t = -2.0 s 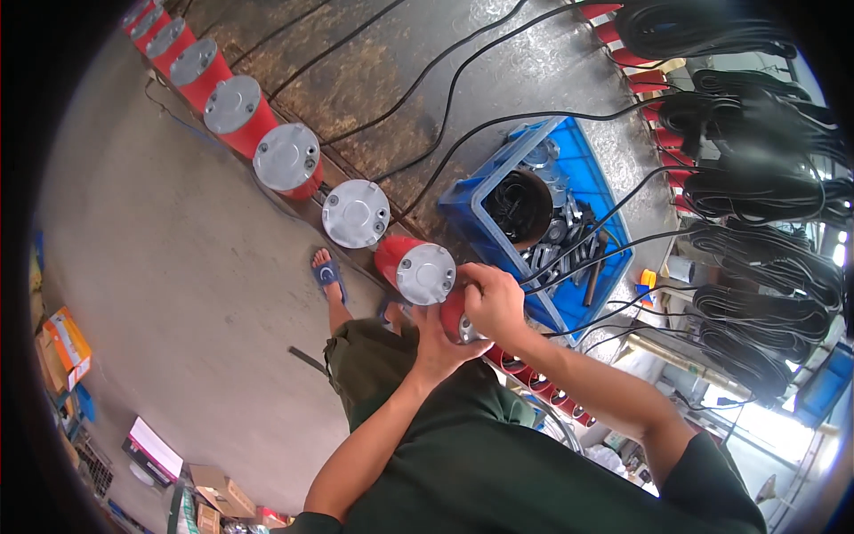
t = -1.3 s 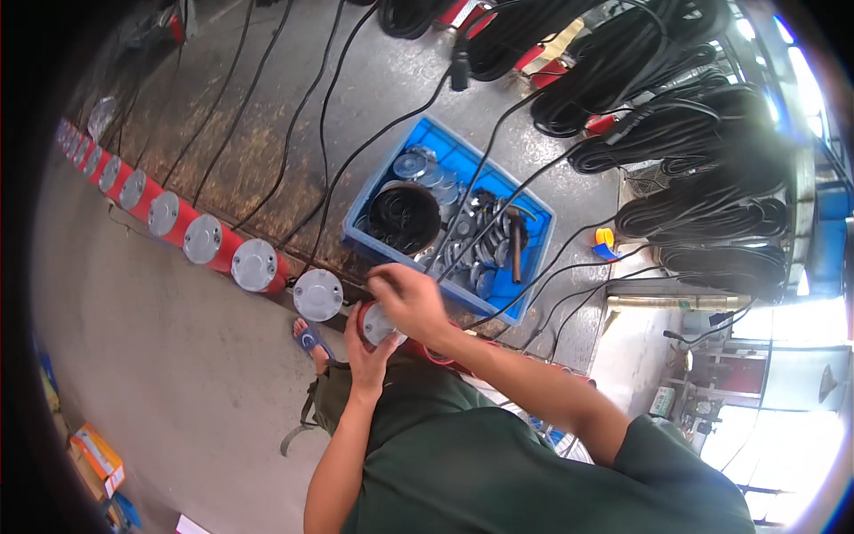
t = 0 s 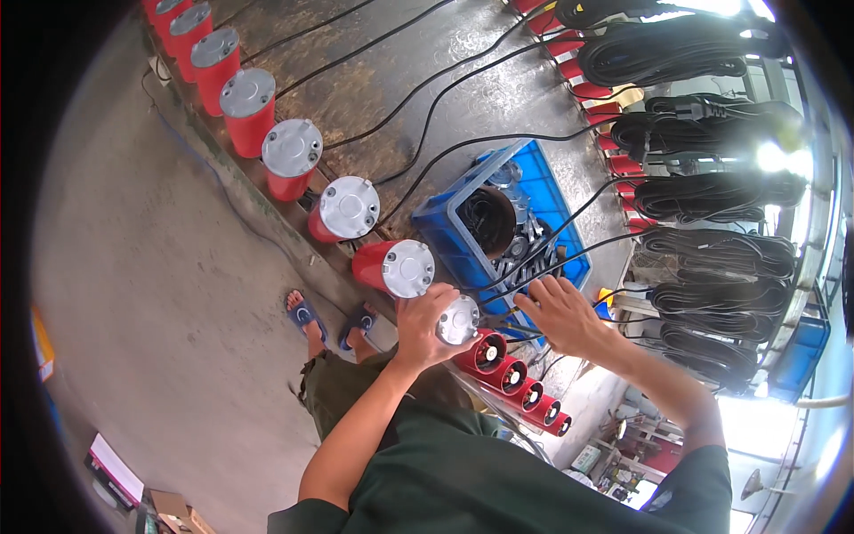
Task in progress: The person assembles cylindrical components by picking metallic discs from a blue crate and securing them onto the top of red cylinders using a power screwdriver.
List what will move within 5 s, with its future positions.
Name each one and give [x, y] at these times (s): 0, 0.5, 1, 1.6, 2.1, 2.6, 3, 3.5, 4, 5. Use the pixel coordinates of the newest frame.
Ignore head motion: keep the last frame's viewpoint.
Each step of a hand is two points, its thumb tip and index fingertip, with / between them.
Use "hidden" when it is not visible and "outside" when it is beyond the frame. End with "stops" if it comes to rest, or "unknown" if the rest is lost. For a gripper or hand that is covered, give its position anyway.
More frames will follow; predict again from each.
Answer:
dark-handled pliers: [514, 324] [515, 341] [507, 325] [514, 346] [483, 301] [491, 334] [489, 334] [483, 311] [482, 338] [476, 339]
right hand: [544, 322]/[521, 300] [540, 362]/[537, 349] [540, 358]/[537, 336] [523, 380]/[519, 368] [527, 295]/[502, 281] [521, 369]/[512, 358] [516, 376]/[513, 362] [520, 371]/[510, 363] [503, 381]/[506, 374] [477, 376]/[483, 372]

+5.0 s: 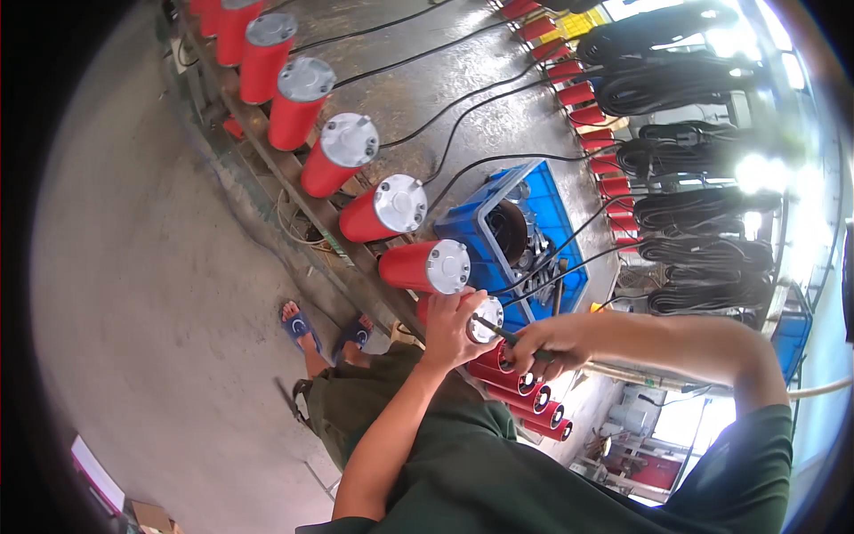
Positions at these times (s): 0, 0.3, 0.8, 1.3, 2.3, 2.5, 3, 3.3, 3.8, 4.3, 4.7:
wooden-handled hammer: [559, 280] [559, 280] [550, 278] [531, 345] [563, 298] [569, 253] [530, 248] [541, 265] stops
dark-handled pliers: [504, 335] [548, 337] hidden hidden hidden hidden hidden hidden hidden hidden hidden
silver metal disc cap: hidden hidden hidden hidden hidden hidden hidden [521, 311] [528, 295] [520, 318] [553, 340]
left hand: [493, 336]/[485, 293] [493, 336]/[479, 295] [474, 338]/[463, 288] [482, 336]/[474, 290] [477, 334]/[476, 288] [533, 326]/[538, 309] [527, 304]/[541, 287] [514, 328]/[522, 299] [531, 316]/[524, 261] [511, 302]/[518, 281] [547, 352]/[551, 304]
right hand: [506, 370]/[510, 367] [550, 351]/[545, 346] [534, 290]/[543, 291] [515, 376]/[519, 370] [538, 316]/[537, 318] [547, 276]/[556, 264] [534, 263]/[538, 250] [472, 241]/[475, 237] [456, 243]/[462, 239] [554, 291]/[554, 289] [569, 326]/[574, 313]

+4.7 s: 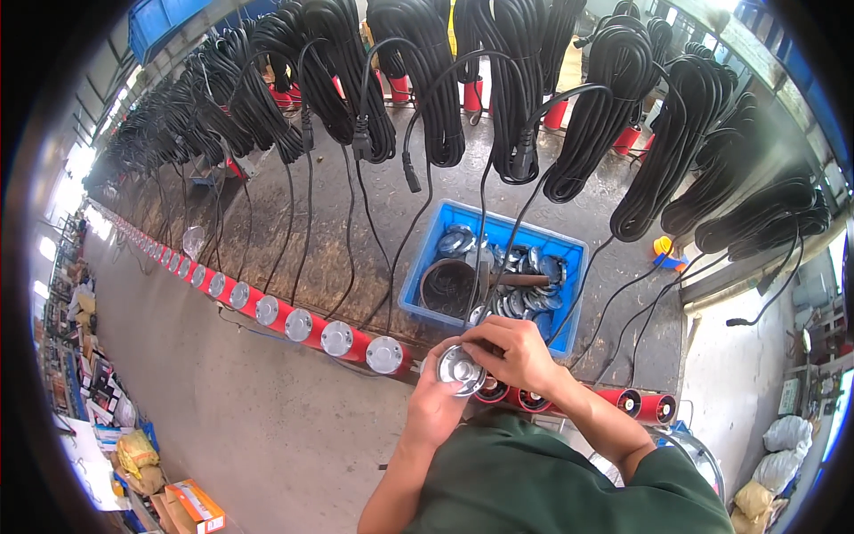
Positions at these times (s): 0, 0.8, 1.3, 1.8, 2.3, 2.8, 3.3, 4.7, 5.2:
silver metal disc cap: [460, 370] [367, 378] [357, 389] [395, 425] [424, 421] [434, 414] [450, 412] [492, 385] [492, 385]
left hand: [456, 383]/[457, 338] [373, 392]/[347, 355] [332, 392]/[344, 368] [370, 425]/[377, 404] [403, 421]/[411, 400] [420, 411]/[422, 392] [439, 407]/[439, 388] [507, 404]/[468, 363] [501, 403]/[476, 368]
right hand: [468, 351]/[464, 338] [449, 301]/[450, 299] [464, 293]/[466, 288] [472, 311]/[473, 314] [504, 384]/[504, 378] [494, 393]/[490, 373] [494, 395]/[493, 369] [510, 384]/[512, 376] [515, 388]/[510, 378]

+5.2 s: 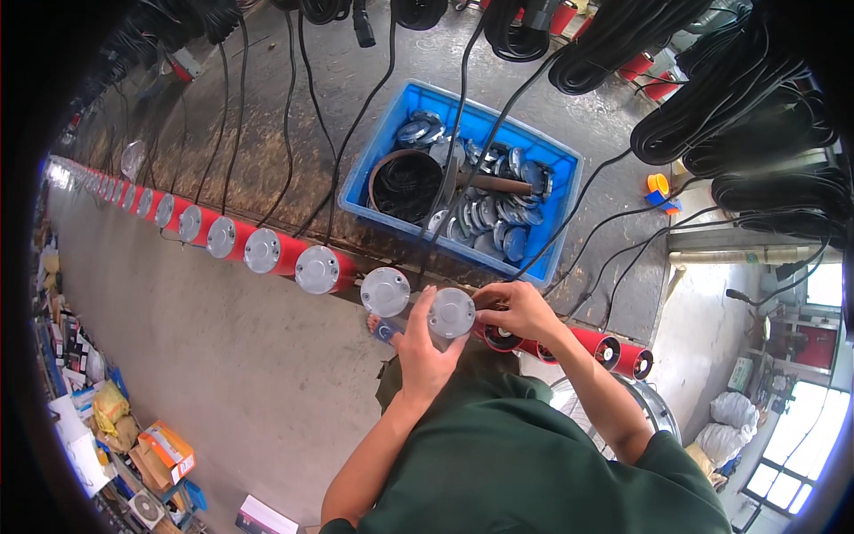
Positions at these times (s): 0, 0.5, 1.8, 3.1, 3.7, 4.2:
dark-handled pliers: hidden hidden hidden [526, 270] [519, 298] [528, 317]
silver metal disc cap: [451, 312] [450, 311] [473, 320] [462, 310] stops
left hand: [461, 335]/[433, 290] [458, 337]/[452, 310] [480, 330]/[453, 292] [488, 327]/[448, 279] [492, 327]/[456, 285] [494, 325]/[463, 283]
right hand: [480, 318]/[474, 303] [479, 316]/[472, 302] [462, 280]/[453, 277] [550, 280]/[541, 249] [569, 291]/[535, 274] [562, 344]/[557, 326]

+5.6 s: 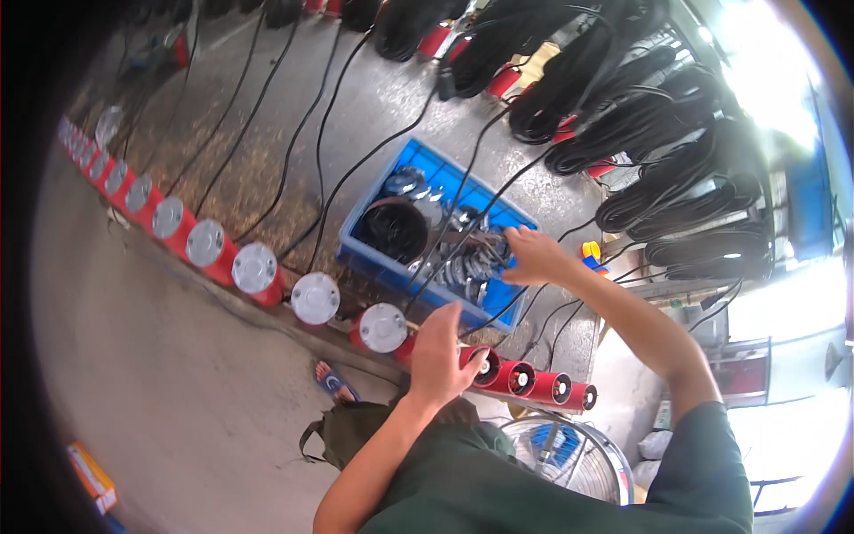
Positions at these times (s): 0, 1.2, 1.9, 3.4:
dark-handled pliers: [491, 244] hidden [490, 227] [490, 227]
silver metal disc cap: hidden [460, 300] [483, 332] hidden
left hand: [480, 353]/[461, 310] [446, 286]/[445, 280] [457, 312]/[476, 294] unknown
right hand: [506, 277]/[511, 242] [400, 211]/[399, 206] [501, 314]/[495, 304] [415, 274]/[414, 252]

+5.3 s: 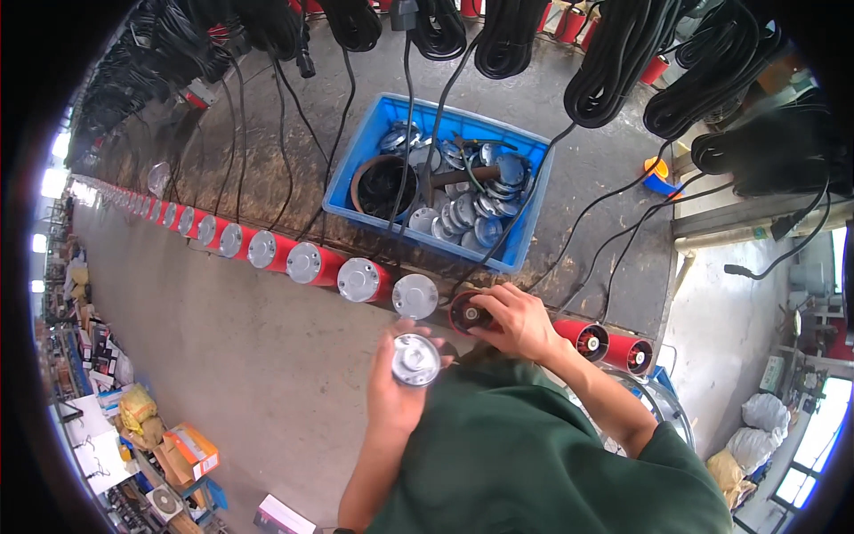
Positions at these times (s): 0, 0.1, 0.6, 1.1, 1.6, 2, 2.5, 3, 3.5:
silver metal disc cap: [414, 359] [428, 355] [482, 333] [476, 316] [476, 317] [500, 281] [495, 286] [472, 316] [473, 315]
left hand: [377, 340]/[406, 326] [393, 336]/[422, 322] [482, 365]/[451, 324] [493, 341]/[453, 287] [491, 342]/[450, 292] [484, 344]/[452, 300] [476, 342]/[453, 309] [490, 339]/[445, 290] [490, 338]/[452, 293]
right hand: [475, 330]/[474, 305] [469, 355]/[469, 323] [502, 338]/[504, 323] [495, 314]/[498, 306] [496, 315]/[497, 305] [519, 283]/[518, 276] [513, 289]/[514, 284] [492, 313]/[494, 304] [506, 305]/[501, 287]

